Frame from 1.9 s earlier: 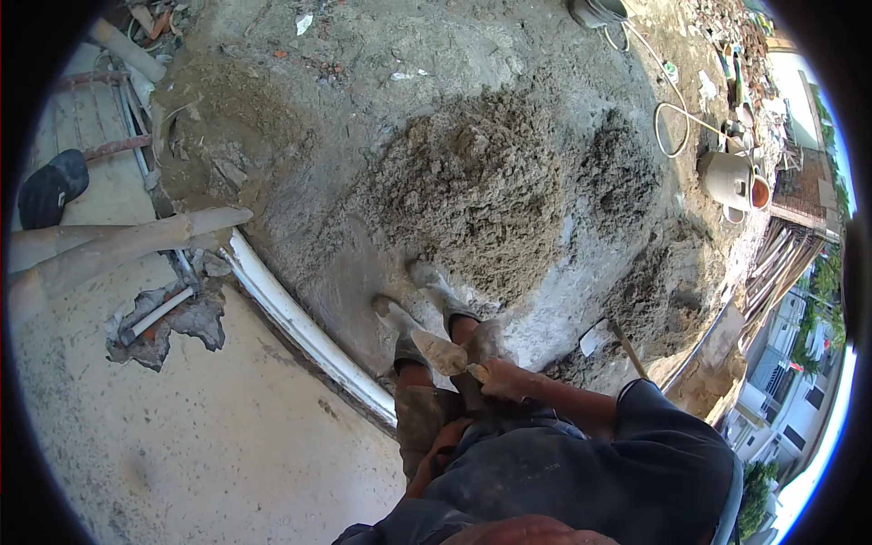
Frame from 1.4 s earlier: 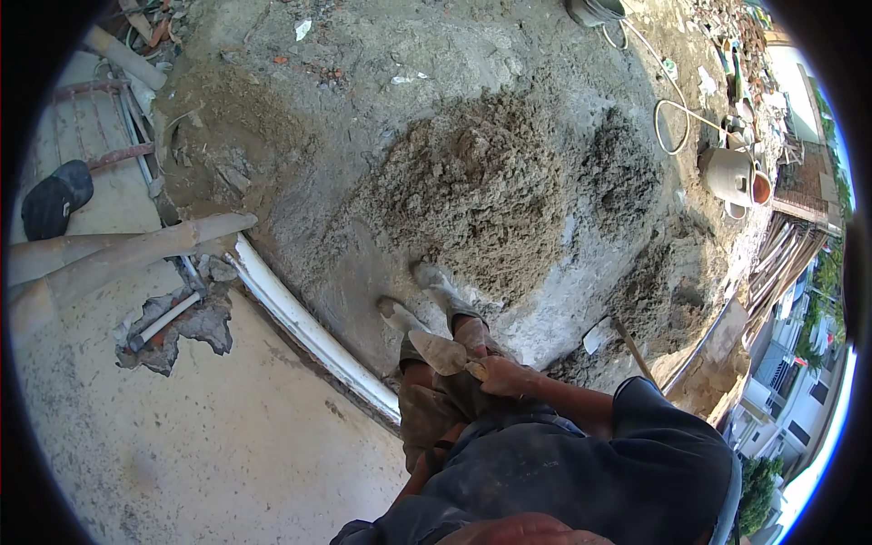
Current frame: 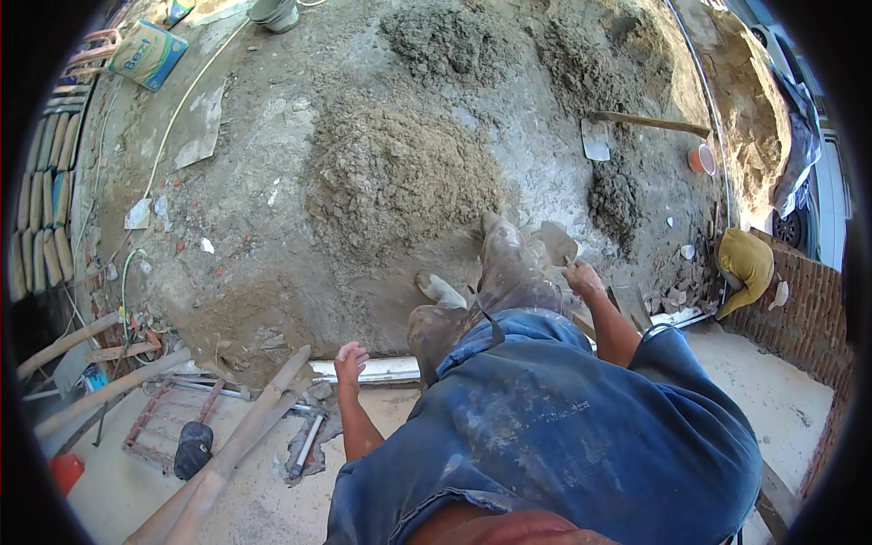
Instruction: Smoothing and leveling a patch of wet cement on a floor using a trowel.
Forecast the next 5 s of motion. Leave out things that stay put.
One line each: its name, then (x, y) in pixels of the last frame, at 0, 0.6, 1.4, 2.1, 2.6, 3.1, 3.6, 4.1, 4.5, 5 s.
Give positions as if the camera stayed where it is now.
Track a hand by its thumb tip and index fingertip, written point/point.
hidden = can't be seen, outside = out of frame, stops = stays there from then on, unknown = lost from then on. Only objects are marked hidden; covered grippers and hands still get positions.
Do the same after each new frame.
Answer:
pointed trowel with wooden handle: (560, 247) (587, 165) (609, 137) (529, 22) (454, 5) outside outside outside (287, 4) (283, 4)
stack of grey buckets: (274, 12) (274, 12) (274, 12) (274, 12) (274, 12) (274, 12) (274, 12) (275, 8) (204, 37) (163, 99)
left hand: (355, 345)/(356, 339) (419, 319)/(418, 313) (452, 171)/(452, 169) (432, 130)/(429, 127) (415, 124)/(415, 129) (306, 43)/(308, 51) (271, 24)/(266, 45) (276, 23)/(274, 34) (204, 57)/(208, 64) (170, 98)/(184, 106)
right hand: (565, 267)/(571, 268) (589, 183)/(593, 187) (610, 147)/(612, 155) (541, 34)/(547, 36) (469, 9)/(475, 10) outside outside outside outside outside

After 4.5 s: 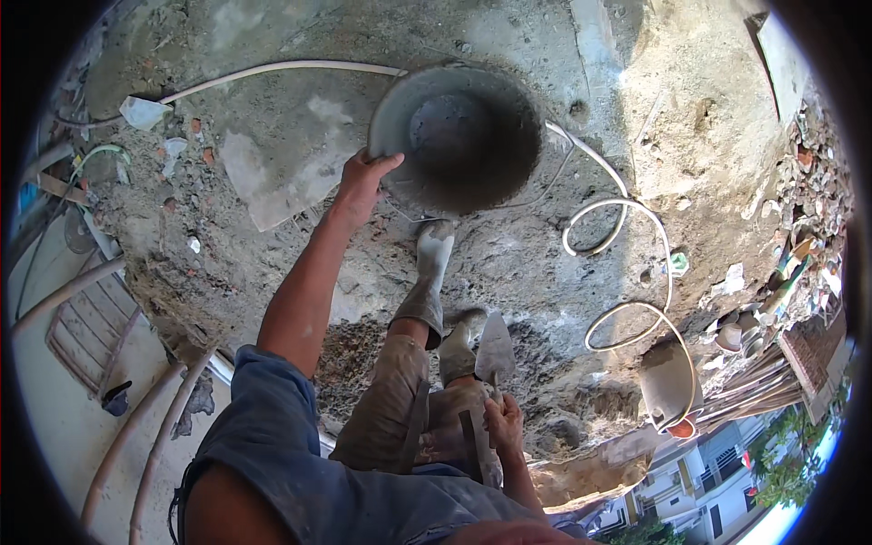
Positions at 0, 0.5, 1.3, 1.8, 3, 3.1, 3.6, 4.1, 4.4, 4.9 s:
pointed trowel with wooden handle: (495, 356) (500, 346) (535, 418) (564, 434) (550, 335) (545, 320) (565, 295) (559, 307) (498, 286) (495, 259)
stack of grey buckets: (456, 139) (278, 61) (309, 35) stops
left hand: (398, 153)/(393, 146) (305, 46)/(322, 58) (410, 414)/(392, 389) (505, 517)/(490, 519) (591, 429)/(598, 423) (598, 420)/(603, 407) (650, 403)/(657, 393) (665, 378)/(669, 377) (644, 367)/(648, 361) (516, 371)/(518, 361)
right hand: (486, 397)/(489, 402) (491, 388)/(495, 393) (556, 458)/(557, 437) (606, 463)/(594, 448) (572, 369)/(580, 363) (574, 354)/(580, 339) (591, 316)/(597, 303) (545, 315)/(544, 288) (505, 284)/(502, 259) (484, 256)/(476, 240)

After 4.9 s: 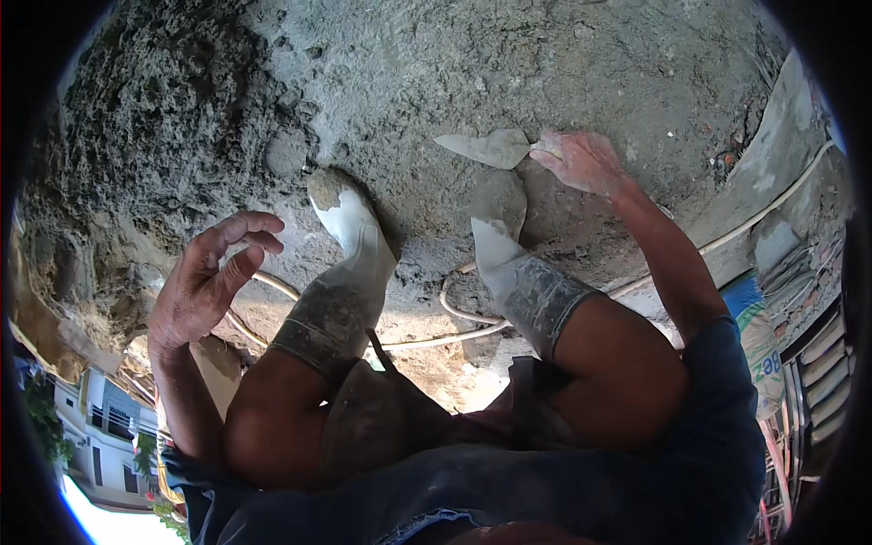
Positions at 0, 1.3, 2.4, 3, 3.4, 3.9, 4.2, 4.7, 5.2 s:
pointed trowel with wooden handle: (496, 147) (513, 47) (570, 43) outside (555, 82) (556, 33) outside (545, 19) outside
left hand: (264, 246)/(276, 222) (272, 415)/(233, 352) (243, 403)/(222, 348) (239, 402)/(216, 346) (236, 402)/(214, 346) (241, 402)/(213, 341) (248, 409)/(217, 349) (249, 402)/(224, 349) (257, 398)/(224, 335)
right hand: (536, 148)/(548, 135) (554, 76)/(555, 77) (609, 54)/(622, 45) outside (574, 136)/(572, 130) (537, 36)/(547, 34) outside (525, 52)/(530, 47) outside

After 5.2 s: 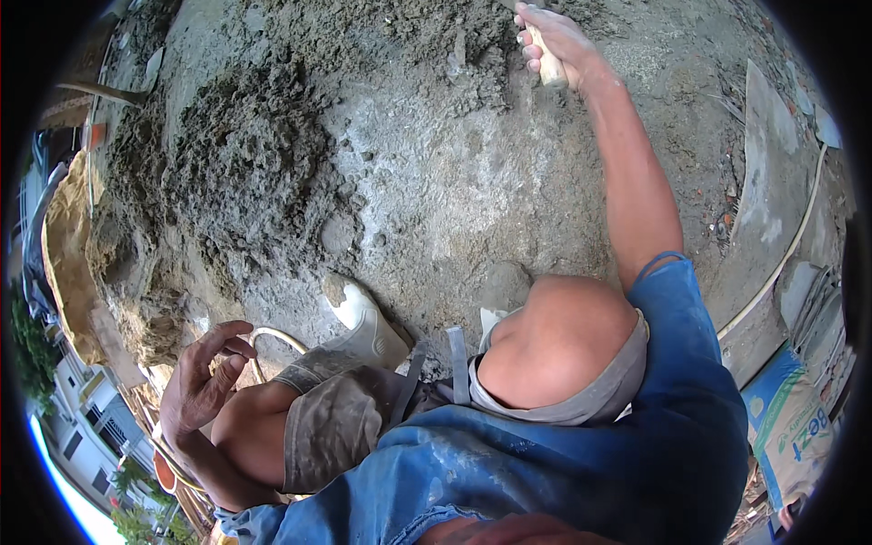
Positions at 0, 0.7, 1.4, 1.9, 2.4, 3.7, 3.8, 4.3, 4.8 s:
pointed trowel with wooden handle: (529, 27) (484, 100) (480, 77) (449, 129) (435, 83) (478, 85) (477, 60) (483, 31) (461, 77)
left hand: (245, 361)/(243, 327) (227, 380)/(230, 347) (232, 388)/(231, 357) (228, 380)/(233, 350) (228, 375)/(233, 345) (236, 366)/(237, 334) unknown
right hand: (506, 15)/(513, 31) (512, 100)/(520, 109) (512, 80)/(521, 91) (475, 126)/(485, 135) (469, 88)/(474, 103) (484, 111)/(492, 120) (484, 93)/(495, 95) (489, 60)/(500, 66) (470, 93)/(476, 108)

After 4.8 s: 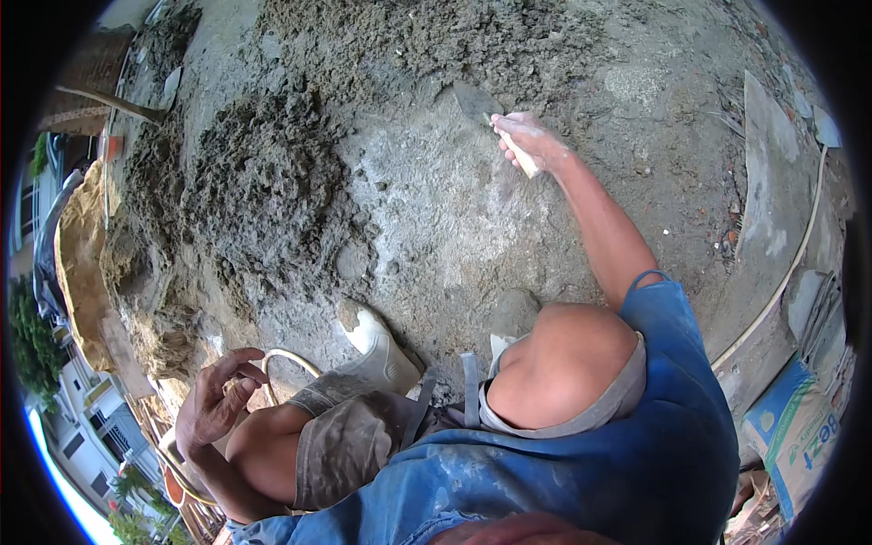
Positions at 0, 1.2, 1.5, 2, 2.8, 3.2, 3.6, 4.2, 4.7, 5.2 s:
pointed trowel with wooden handle: (478, 108) (642, 190) (636, 262) (625, 234) (638, 269) (649, 251) (649, 273) (599, 302) (615, 180) (624, 291)
left hand: (258, 382)/(258, 355) (309, 296)/(308, 270) (309, 296)/(300, 271) (318, 295)/(317, 267) (320, 301)/(323, 277) (344, 305)/(352, 281) (332, 303)/(337, 280) (317, 296)/(321, 277) (337, 291)/(338, 265) (316, 293)/(315, 269)
right hand: (487, 124)/(492, 138) (617, 230)/(633, 222) (624, 295)/(622, 306) (604, 245)/(598, 256) (619, 280)/(617, 287) (627, 284)/(627, 289) (626, 280)/(621, 288) (580, 324)/(579, 329) (600, 185)/(593, 199) (603, 309)/(601, 314)

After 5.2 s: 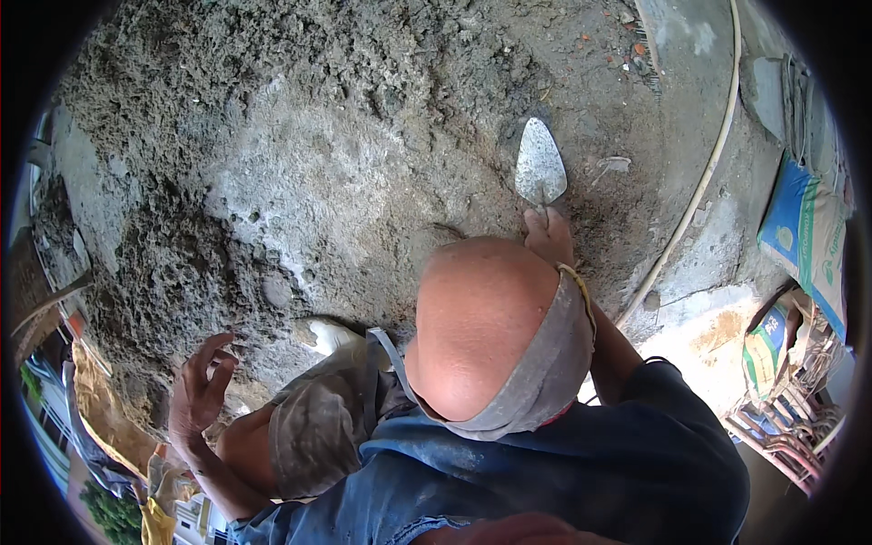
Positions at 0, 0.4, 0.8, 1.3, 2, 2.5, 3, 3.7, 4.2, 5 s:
pointed trowel with wooden handle: (540, 168) (499, 123) (419, 29) (510, 120) (469, 75) (481, 209) (487, 67) (499, 171) (491, 144) (506, 146)
left hand: (231, 356)/(227, 334) (239, 356)/(237, 327) (239, 357)/(236, 326) (241, 383)/(235, 361) (240, 384)/(234, 359) (245, 396)/(237, 374) (244, 395)/(238, 375) (244, 387)/(237, 364) (245, 397)/(239, 376) (249, 418)/(239, 394)
right hand: (524, 199)/(529, 203) (466, 137)/(473, 152) (426, 86)/(434, 95) (503, 144)/(510, 161) (499, 107)/(508, 131) (509, 216)/(516, 231) (497, 66)/(514, 95) (516, 203)/(530, 202) (512, 155)/(532, 178) (520, 156)/(540, 179)

